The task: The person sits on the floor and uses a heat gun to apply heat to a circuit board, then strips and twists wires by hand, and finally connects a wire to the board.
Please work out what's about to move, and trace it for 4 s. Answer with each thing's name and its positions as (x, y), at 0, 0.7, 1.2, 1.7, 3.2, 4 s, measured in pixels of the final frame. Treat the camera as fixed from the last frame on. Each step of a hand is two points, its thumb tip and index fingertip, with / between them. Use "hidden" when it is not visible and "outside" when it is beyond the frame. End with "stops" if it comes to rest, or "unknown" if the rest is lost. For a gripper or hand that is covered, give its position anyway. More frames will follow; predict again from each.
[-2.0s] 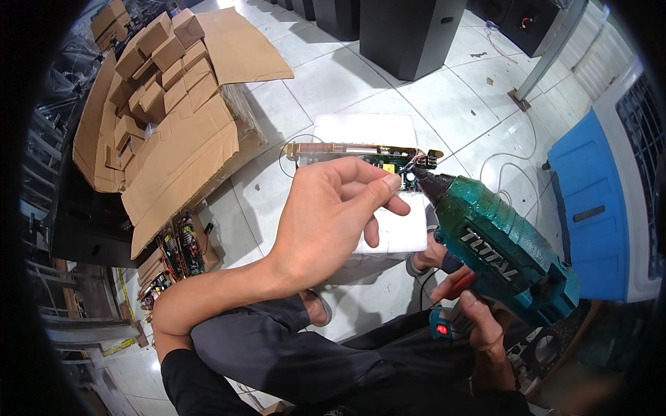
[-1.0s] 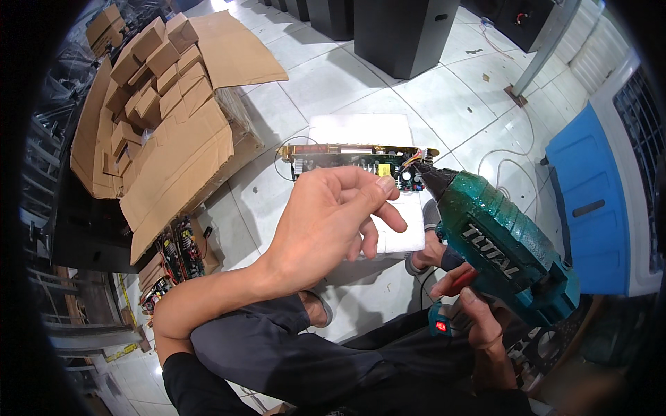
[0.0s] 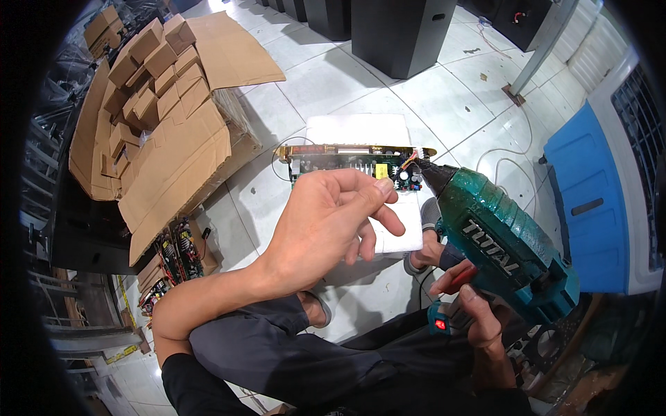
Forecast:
teal TOTAL glue gun: (498, 244) (502, 243) (508, 243) (510, 243) (537, 265) (524, 248)
black cable with white connector: hidden (401, 179) hidden hidden (298, 213) (420, 147)
right hand: (463, 290)/(444, 278) (467, 290)/(451, 271) (475, 291)/(455, 269) (474, 294)/(460, 257) (534, 266)/(522, 265) (526, 259)/(528, 272)

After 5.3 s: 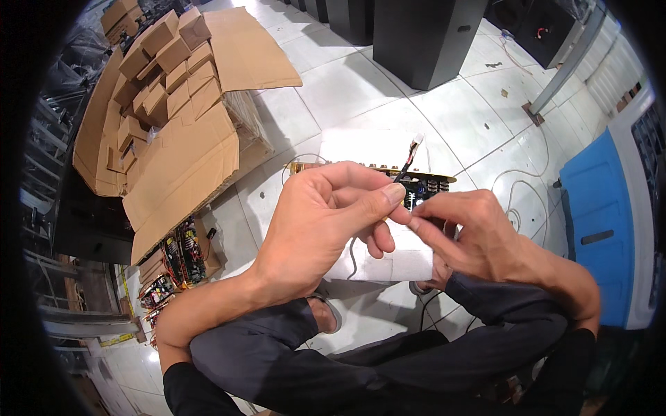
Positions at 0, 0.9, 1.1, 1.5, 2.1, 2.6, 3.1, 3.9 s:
black cable with white connector: (402, 174) (429, 205) (431, 208) (433, 208) (432, 210) (432, 211) (417, 190) (376, 147)
left hand: (392, 189)/(390, 191) (413, 215)/(409, 224) (412, 218)/(409, 227) (412, 221)/(410, 228) (413, 222)/(410, 227) (412, 222)/(408, 227) (392, 200)/(389, 205) (351, 153)/(363, 162)
right hand: (420, 227)/(423, 226) (464, 188)/(455, 176) (460, 194)/(453, 185) (460, 193)/(454, 189) (457, 196)/(455, 194) (459, 192)/(452, 188) (432, 250)/(436, 246) (417, 225)/(428, 218)

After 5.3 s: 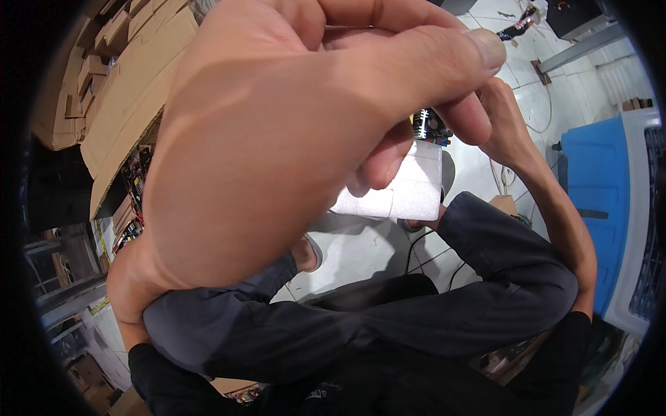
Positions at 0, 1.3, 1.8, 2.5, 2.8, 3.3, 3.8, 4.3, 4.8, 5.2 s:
black cable with white connector: (508, 33) (508, 44) (491, 70) (467, 76) (468, 80) (465, 65) (505, 45) (517, 87) (482, 91) (472, 95)
left hand: (445, 33)/(432, 61) (445, 58)/(424, 77) (466, 73)/(436, 85) (444, 76)/(430, 91) (449, 80)/(431, 98) (449, 68)/(431, 90) (495, 83)/(477, 75) (432, 101)/(426, 90) (433, 106)/(431, 93) (437, 104)/(432, 91)
right hand: (447, 102)/(441, 85) (451, 96)/(440, 87) (467, 105)/(452, 94) (448, 106)/(440, 94) (444, 106)/(439, 97) (461, 93)/(454, 80) (520, 58)/(461, 45) (498, 76)/(491, 78) (448, 110)/(464, 95) (453, 106)/(458, 107)

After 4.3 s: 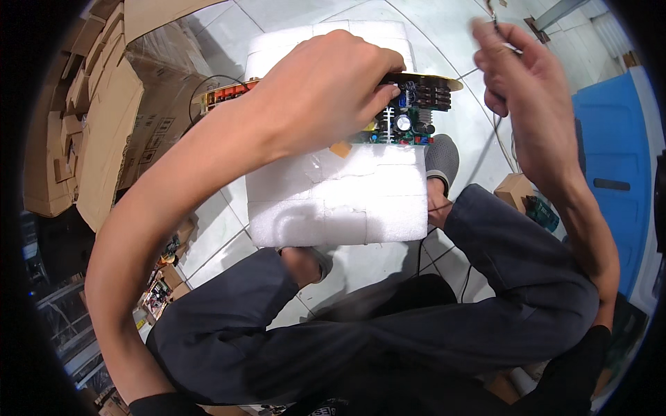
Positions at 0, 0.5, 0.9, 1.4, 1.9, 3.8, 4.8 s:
black cable with white connector: (507, 50) (460, 63) (448, 71) (463, 68) (504, 36) (500, 34) (447, 32)
left hand: (392, 91)/(385, 77) (396, 96)/(390, 81) (402, 93)/(391, 77) (396, 96)/(384, 83) (402, 91)/(390, 76) (379, 100)/(382, 77) (458, 56)/(444, 63)
right hand: (475, 38)/(469, 43) (416, 98)/(439, 71) (424, 90)/(433, 89) (433, 79)/(439, 77) (491, 36)/(472, 15) (489, 38)/(467, 10) (452, 103)/outside

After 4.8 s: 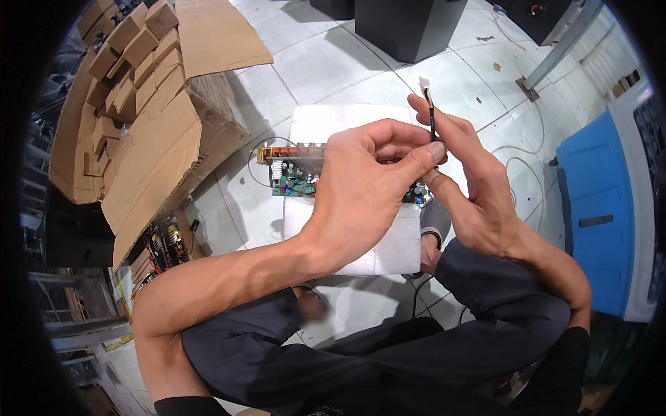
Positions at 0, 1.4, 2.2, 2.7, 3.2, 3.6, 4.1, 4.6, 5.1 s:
black cable with white connector: (433, 130) (415, 139) (424, 148) (428, 152) (423, 141) (431, 139) (427, 155) (431, 145) (428, 149)
left hand: (436, 147)/(431, 148) (412, 154)/(415, 153) (423, 163)/(419, 165) (427, 169)/(418, 169) (424, 166)/(420, 168) (430, 171)/(423, 174) (426, 170)/(421, 169) (426, 167)/(424, 164) (423, 165)/(424, 158)
right hand: (434, 173)/(424, 104) (427, 191)/(406, 122) (434, 142)/(420, 141) (438, 144)/(432, 144) (430, 153)/(424, 142) (431, 155)/(431, 142) (429, 154)/(417, 150) stops

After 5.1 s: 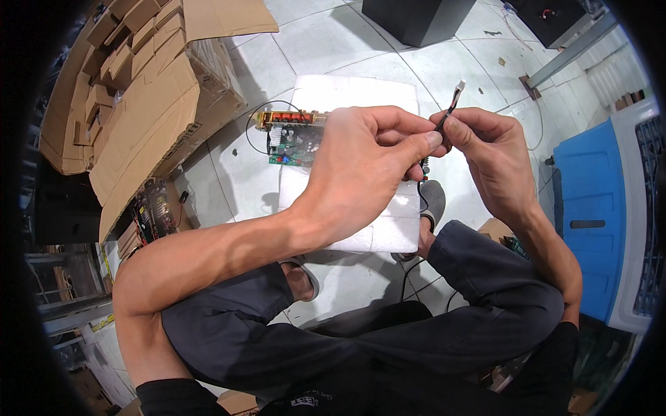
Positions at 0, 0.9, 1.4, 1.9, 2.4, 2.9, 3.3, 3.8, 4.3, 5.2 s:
black cable with white connector: (440, 125) (440, 118) (437, 116) (441, 125) (447, 115) (445, 119) (446, 119) (450, 119) (449, 111) (421, 102)
left hand: (435, 139)/(434, 134) (431, 131)/(432, 135) (436, 130)/(431, 129) (436, 137)/(432, 142) (440, 127)/(443, 140) (444, 134)/(436, 136) (445, 136)/(437, 137) (449, 135)/(441, 136) (444, 124)/(434, 129) (426, 114)/(424, 122)
right hand: (445, 126)/(430, 122) (446, 124)/(433, 122) (450, 122)/(438, 115) (456, 128)/(443, 126) (464, 121)/(449, 116) (457, 115)/(444, 112) (457, 115)/(447, 113) (461, 118)/(451, 110) (464, 115)/(449, 111) (509, 93)/(496, 118)

